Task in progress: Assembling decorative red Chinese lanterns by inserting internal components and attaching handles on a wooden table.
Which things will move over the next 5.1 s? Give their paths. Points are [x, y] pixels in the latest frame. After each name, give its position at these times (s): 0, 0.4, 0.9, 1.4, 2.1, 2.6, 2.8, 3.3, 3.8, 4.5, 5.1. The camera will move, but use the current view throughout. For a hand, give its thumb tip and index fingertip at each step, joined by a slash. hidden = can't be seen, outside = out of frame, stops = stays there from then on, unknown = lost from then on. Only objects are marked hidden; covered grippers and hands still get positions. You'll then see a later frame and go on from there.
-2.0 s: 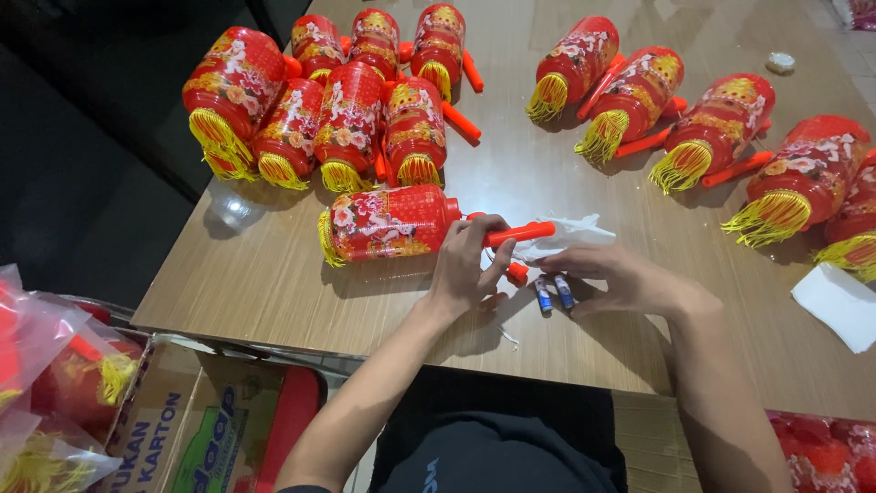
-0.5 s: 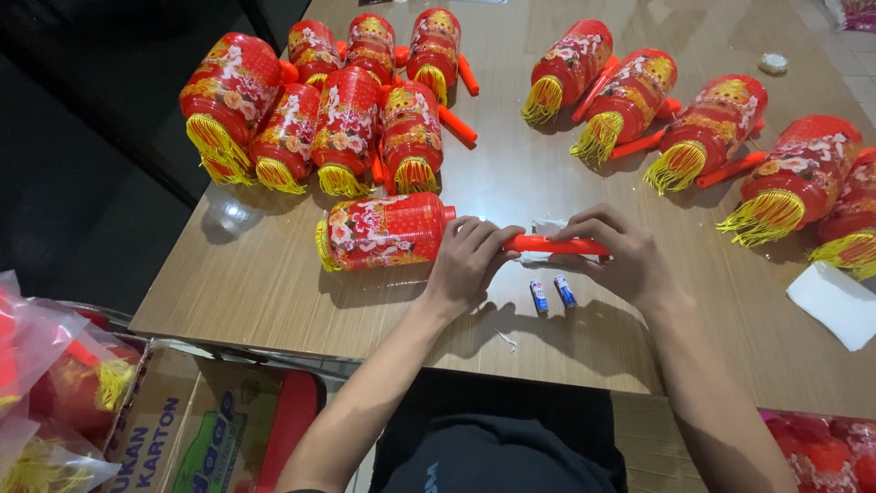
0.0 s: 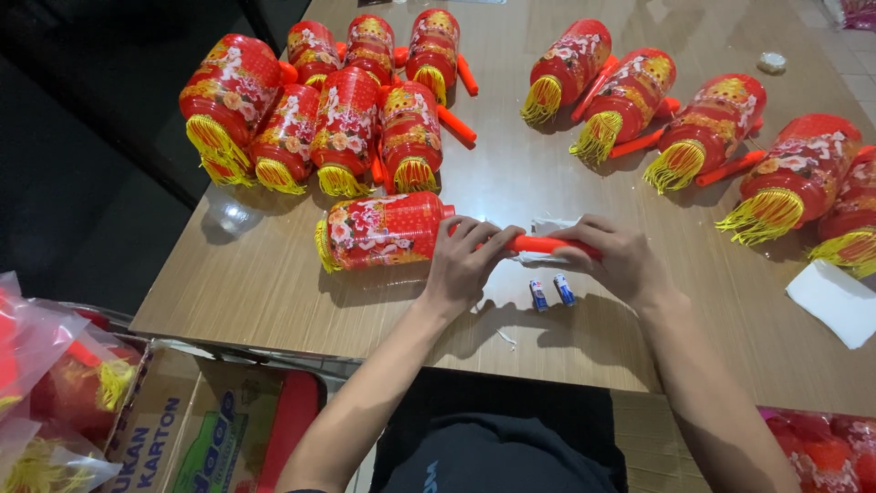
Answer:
red lantern with yellow tassel and handle: [386, 231] [387, 228] [385, 233] [383, 229] [381, 236] [429, 196] hidden [522, 44] [511, 108] [504, 88] [504, 88]
red lantern with yellow tassel and handle: [433, 49] [433, 49] [433, 49] [433, 49] [433, 49] [433, 49] [433, 49] [433, 49] [433, 49] [459, 153] [444, 142]
left hand: [516, 250]/[517, 228] [518, 253]/[522, 233] [522, 253]/[520, 231] [518, 252]/[519, 231] [522, 260]/[521, 228] [450, 238]/[408, 165] [504, 148]/[453, 117] [521, 42]/[479, 57] [519, 116]/[473, 109] [469, 144]/[418, 112] [474, 151]/[436, 133]
right hand: [553, 256]/[556, 238] [559, 250]/[565, 242] [543, 268]/[549, 230] [554, 250]/[566, 259] [552, 254]/[547, 240] [606, 207]/[588, 193] [560, 161]/[562, 151] [549, 92]/[565, 85] [526, 153]/[537, 150] [487, 176]/[484, 169] [481, 202]/[495, 205]

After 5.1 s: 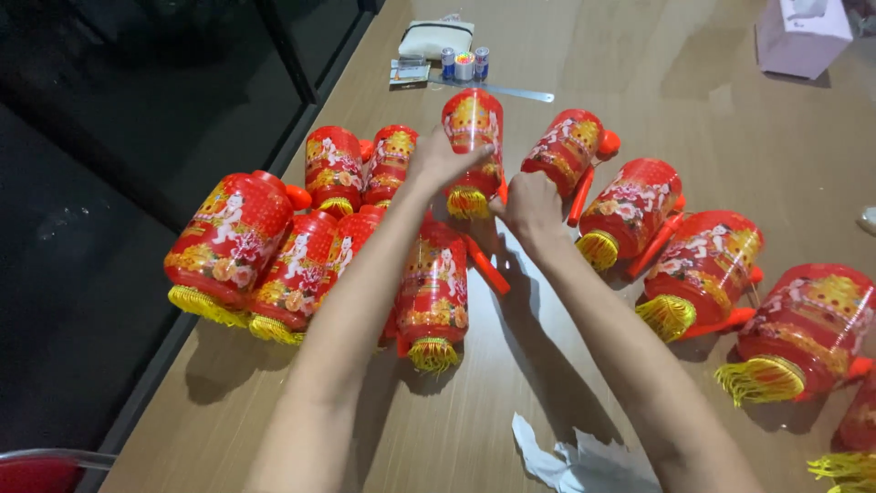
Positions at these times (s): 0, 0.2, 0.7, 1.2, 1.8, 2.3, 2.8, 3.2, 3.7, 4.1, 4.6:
red lantern with yellow tassel and handle: [472, 145] [483, 130] hidden [441, 309] [419, 303] [446, 307] [436, 305] [449, 344] [478, 349] [528, 373] [577, 402]
crumpled white tissue: [589, 463] [589, 463] [589, 463] [589, 463] [589, 463] [589, 463] [564, 267] [555, 251] [490, 257] [525, 241] [594, 323]
left hand: [495, 151]/[456, 133] [496, 130]/[460, 106] [525, 256]/[457, 152] [395, 317]/[412, 236] [546, 276]/[542, 256] [459, 286]/[436, 205] [455, 301]/[427, 218] [477, 290]/[446, 241] [423, 222]/[468, 233] [462, 250]/[482, 236] [453, 258]/[518, 251]
right hand: [499, 202]/[513, 205] [511, 167]/[525, 172] [562, 232]/[575, 221] [613, 271]/[601, 246] [596, 273]/[576, 279] [626, 269]/[614, 266] [584, 267]/[574, 248] [551, 262]/[545, 231] [456, 340]/[455, 263] [472, 344]/[475, 240] [564, 338]/[560, 237]

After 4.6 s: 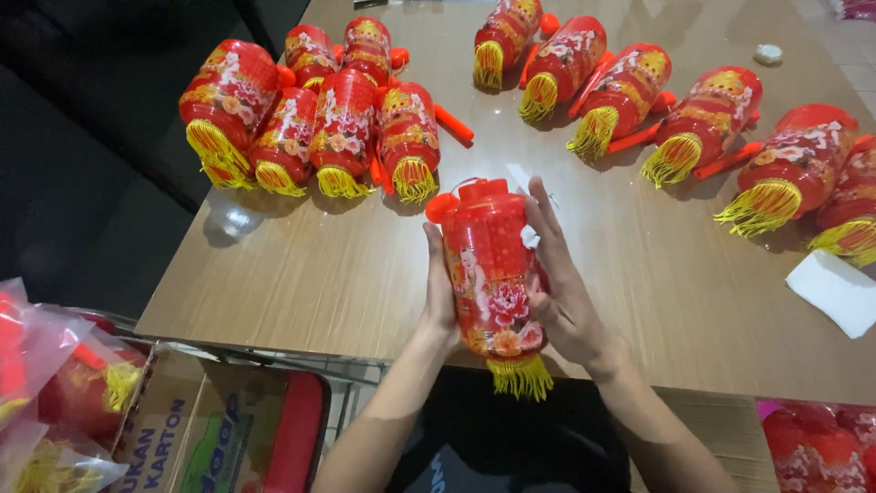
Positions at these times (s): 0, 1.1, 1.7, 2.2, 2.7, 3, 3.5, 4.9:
red lantern with yellow tassel and handle: [493, 277] [466, 275] [503, 284] [473, 274] [467, 278] [509, 299] [505, 305] [518, 295]
crumpled white tissue: [530, 237] [424, 405] [560, 235] [417, 331] [429, 289] [468, 259] [335, 306] hidden
left hand: [429, 230]/[495, 226] [393, 278]/[448, 239] [423, 270]/[479, 247] [401, 268]/[461, 231] [399, 245]/[473, 231] [425, 239]/[510, 253] [454, 281]/[468, 224] [484, 299]/[484, 257]
right hand: [531, 292]/[526, 198] [508, 334]/[500, 245] [725, 126]/[725, 110] [527, 276]/[500, 244] [458, 344]/[476, 246] [588, 200]/[591, 159] [512, 301]/[486, 255] [563, 327]/[574, 249]

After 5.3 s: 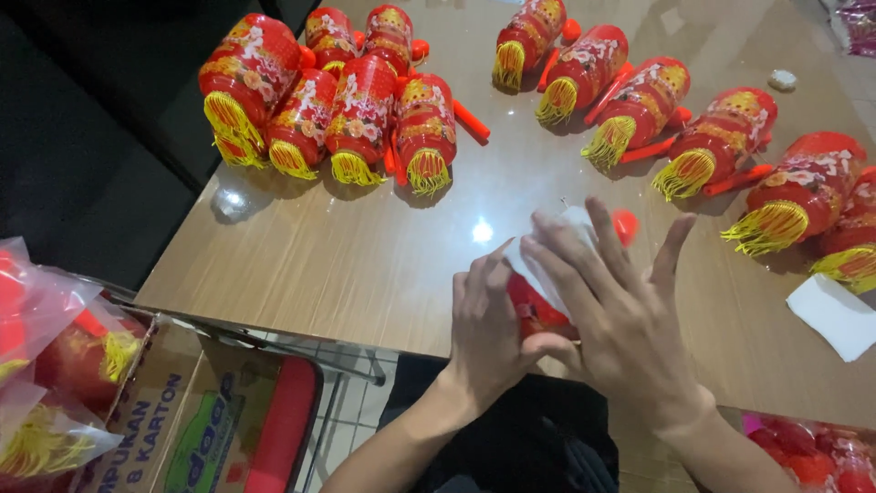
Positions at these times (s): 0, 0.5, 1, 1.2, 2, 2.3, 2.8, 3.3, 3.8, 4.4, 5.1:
red lantern with yellow tassel and handle: [541, 304] [541, 294] [483, 257] [541, 303] [489, 239] [544, 287] [512, 268] [484, 258] [532, 289] [508, 248] [528, 269]
crumpled white tissue: [545, 257] [573, 285] [534, 288] [570, 202] [503, 297] [580, 215] [649, 212] [530, 278] [586, 223] [562, 339] [526, 237]
left hand: [566, 340]/[516, 257] [500, 296]/[500, 252] [410, 248]/[465, 224] [463, 270]/[530, 256] [480, 245]/[489, 213] [497, 270]/[521, 235] [417, 227]/[512, 237] [417, 249]/[488, 216] [473, 266]/[514, 242] [426, 260]/[475, 216] [499, 287]/[497, 234]
right hand: [518, 356]/[524, 234] [566, 344]/[584, 265] [511, 369]/[539, 272] [593, 282]/[557, 211] [518, 335]/[512, 271] [602, 241]/[578, 187] [658, 197]/[660, 179] [541, 323]/[540, 249] [605, 242]/[601, 207] [551, 375]/[580, 332] [514, 313]/[502, 250]

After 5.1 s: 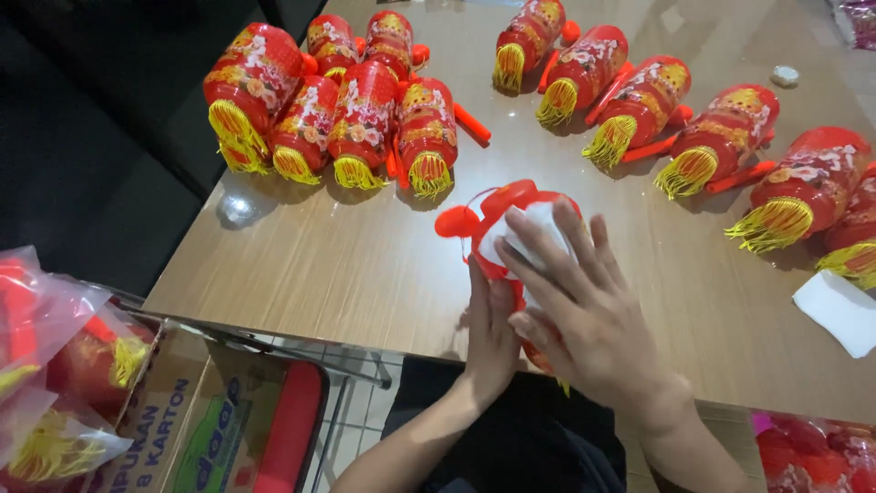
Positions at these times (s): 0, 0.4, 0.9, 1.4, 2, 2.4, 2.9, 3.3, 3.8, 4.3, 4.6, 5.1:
red lantern with yellow tassel and handle: [527, 267] [542, 290] [562, 311] [525, 283] [502, 254] [505, 239] [525, 248] [532, 257] [510, 240] [534, 282] [533, 288] [508, 284]
crumpled white tissue: [524, 236] [586, 266] [628, 265] [600, 339] [590, 322] [508, 267] [516, 270] [590, 223] [600, 280] [550, 244] [554, 250] [563, 246]
left hand: [498, 285]/[496, 233] [489, 282]/[514, 239] [501, 274]/[552, 242] [457, 265]/[509, 252] [442, 286]/[478, 238] [512, 270]/[470, 226] [472, 235]/[499, 208] [455, 227]/[509, 196] [443, 234]/[516, 208] [469, 243]/[545, 248] [485, 241]/[542, 249] [448, 234]/[508, 229]
right hand: [514, 311]/[500, 249] [585, 266]/[581, 198] [655, 260]/[620, 203] [607, 308]/[557, 287] [574, 346]/[616, 287] [481, 345]/[474, 269] [499, 328]/[479, 285] [583, 259]/[573, 196] [600, 293]/[607, 266] [546, 280]/[536, 223] [546, 277]/[545, 246] [565, 271]/[527, 268]

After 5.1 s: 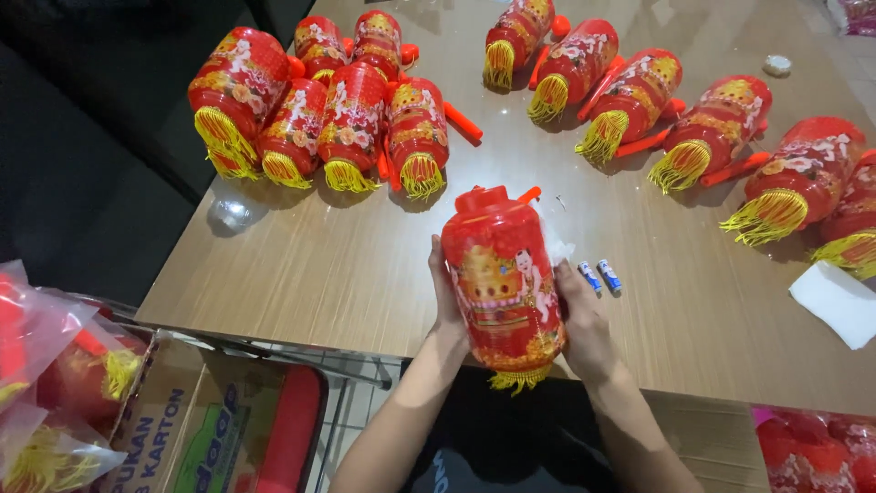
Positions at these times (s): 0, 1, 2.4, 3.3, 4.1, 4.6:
red lantern with yellow tassel and handle: [502, 283] [503, 339] [490, 295] [482, 308] [437, 272] [408, 249]
crumpled white tissue: [556, 244] [516, 245] [527, 184] [619, 180] [579, 217] [573, 213]
left hand: [440, 234]/[501, 227] [498, 256]/[515, 277] [467, 238]/[513, 207] [452, 240]/[488, 216] [442, 235]/[455, 192] [426, 223]/[413, 171]
right hand: [558, 269]/[520, 266] [541, 224]/[510, 274] [534, 219]/[524, 216] [645, 182]/[634, 168] [574, 224]/[562, 193] [557, 226]/[570, 216]

